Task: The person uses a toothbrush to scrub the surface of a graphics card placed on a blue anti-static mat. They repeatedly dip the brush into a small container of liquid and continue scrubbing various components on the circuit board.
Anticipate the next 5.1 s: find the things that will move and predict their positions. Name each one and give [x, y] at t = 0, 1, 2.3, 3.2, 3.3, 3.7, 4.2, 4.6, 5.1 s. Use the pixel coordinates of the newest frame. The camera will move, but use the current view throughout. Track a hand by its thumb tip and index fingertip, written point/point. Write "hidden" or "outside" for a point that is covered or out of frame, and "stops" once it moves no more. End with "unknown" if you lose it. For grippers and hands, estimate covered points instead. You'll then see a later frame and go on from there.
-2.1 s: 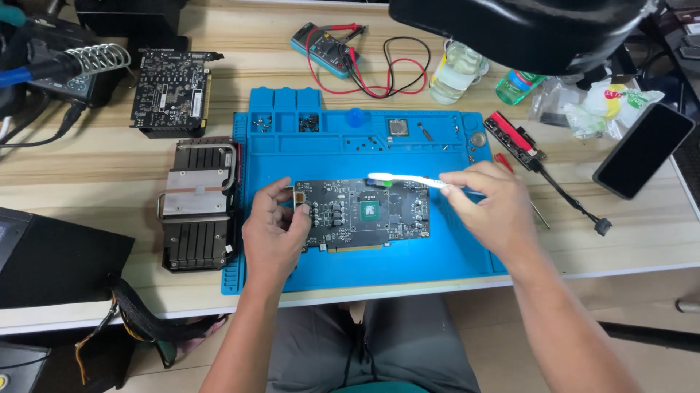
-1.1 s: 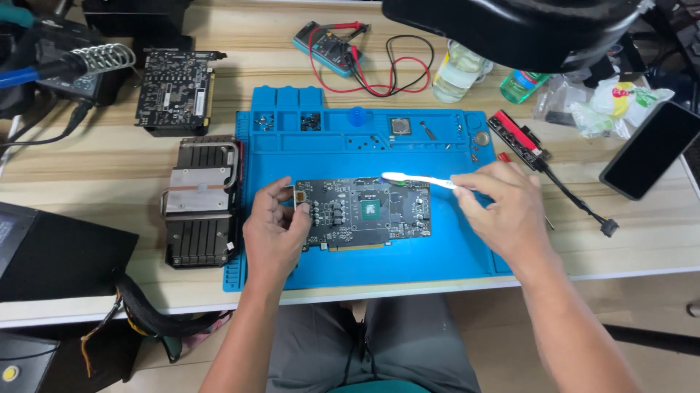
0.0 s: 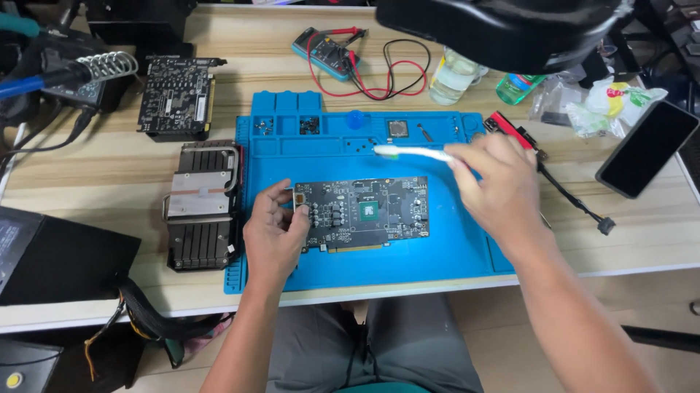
white and blue toothbrush: [435, 155] [396, 100] [426, 182] [430, 192] [418, 189] [410, 187] [425, 187] [429, 188] [437, 199]
right hand: [454, 163]/[448, 156] [408, 98]/[406, 91] [445, 190]/[438, 183] [445, 200]/[440, 194] [434, 197]/[429, 190] [425, 191]/[418, 186] [443, 196]/[437, 190] [447, 195]/[441, 189] [454, 207]/[447, 200]

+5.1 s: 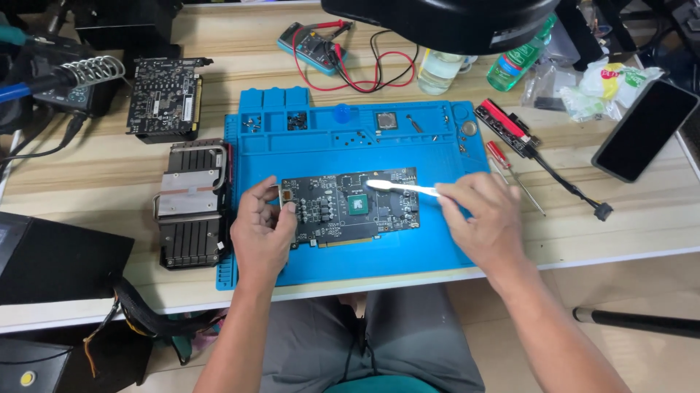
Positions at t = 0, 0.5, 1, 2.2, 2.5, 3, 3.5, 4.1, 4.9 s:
white and blue toothbrush: [425, 190] [438, 195] [445, 206] [387, 94] [378, 95] [381, 91] [434, 199] [438, 206] [440, 216]
right hand: [443, 198]/[435, 191] [459, 204]/[449, 195] [464, 214]/[457, 210] [396, 100]/[400, 98] [386, 83]/[395, 103] [394, 89]/[389, 90] [454, 205]/[445, 195] [458, 213]/[450, 209] [460, 225]/[452, 218]

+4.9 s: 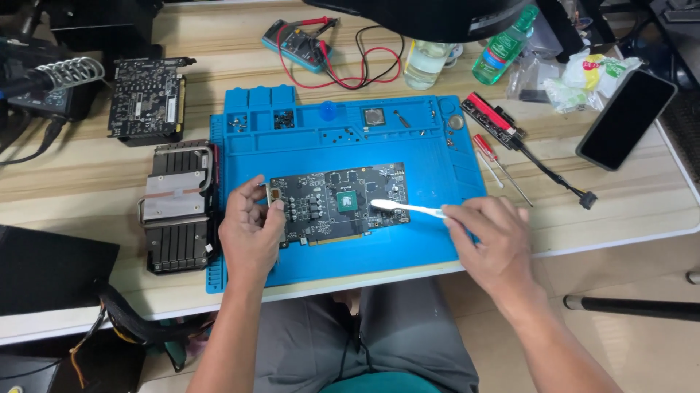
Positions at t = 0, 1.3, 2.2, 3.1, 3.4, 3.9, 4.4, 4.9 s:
white and blue toothbrush: [430, 211] [411, 178] [404, 185] [386, 102] [364, 90] [356, 92] [387, 120] [373, 177]
right hand: [450, 220]/[442, 213] [426, 188]/[419, 179] [419, 194]/[415, 186] [399, 109]/[398, 103] [374, 89]/[376, 92] [366, 89]/[374, 94] [410, 124]/[405, 119] [394, 181]/[386, 174]

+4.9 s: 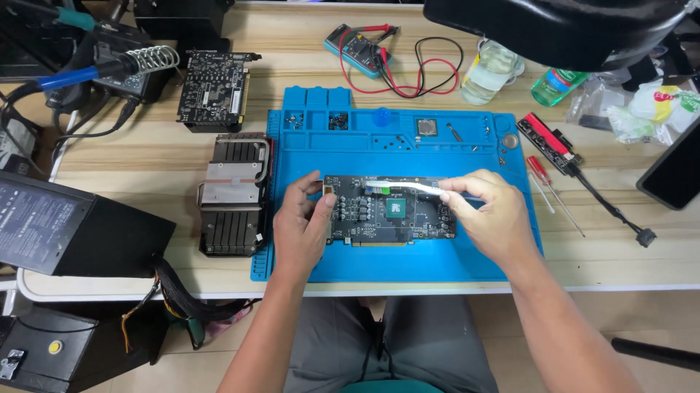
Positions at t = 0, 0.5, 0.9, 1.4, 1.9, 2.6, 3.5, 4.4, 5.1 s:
white and blue toothbrush: [424, 188] [455, 182] [443, 181] [466, 183] [448, 134] [424, 108] [490, 186] [483, 211] [476, 249]
right hand: [446, 195]/[439, 187] [474, 191]/[471, 182] [463, 188]/[457, 182] [486, 193]/[480, 186] [461, 140]/[462, 137] [432, 113]/[437, 114] [508, 196]/[503, 185] [505, 222]/[497, 212] [497, 261]/[492, 254]

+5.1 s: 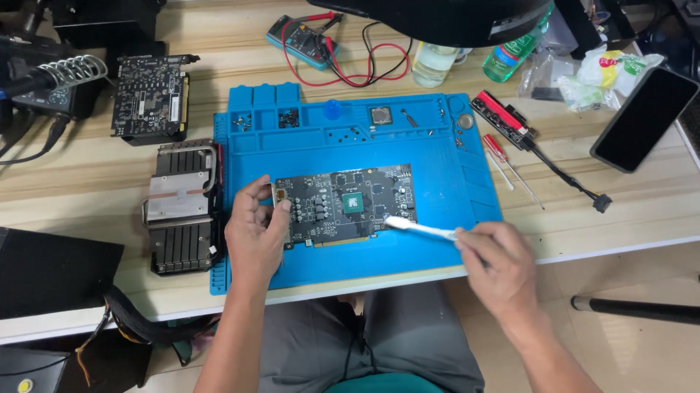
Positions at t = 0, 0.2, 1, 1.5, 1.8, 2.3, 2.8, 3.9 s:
white and blue toothbrush: [441, 233] [389, 244] [421, 231] [444, 238] [442, 214] [449, 213] [476, 223] [470, 172]
bare graphics card board with green chip: [346, 205] [345, 203] [345, 204] [346, 204] [344, 203] [345, 202] [346, 202] [327, 192]
left hand: [278, 207]/[262, 179] [283, 203]/[263, 178] [281, 203]/[264, 177] [281, 206]/[264, 178] [278, 204]/[263, 177] [280, 203]/[261, 175] [276, 203]/[261, 177] [262, 191]/[247, 175]
right hand: [461, 242]/[456, 236] [410, 250]/[401, 245] [439, 236]/[433, 235] [464, 249]/[458, 244] [462, 223]/[453, 215] [466, 222]/[457, 213] [497, 234]/[492, 225] outside

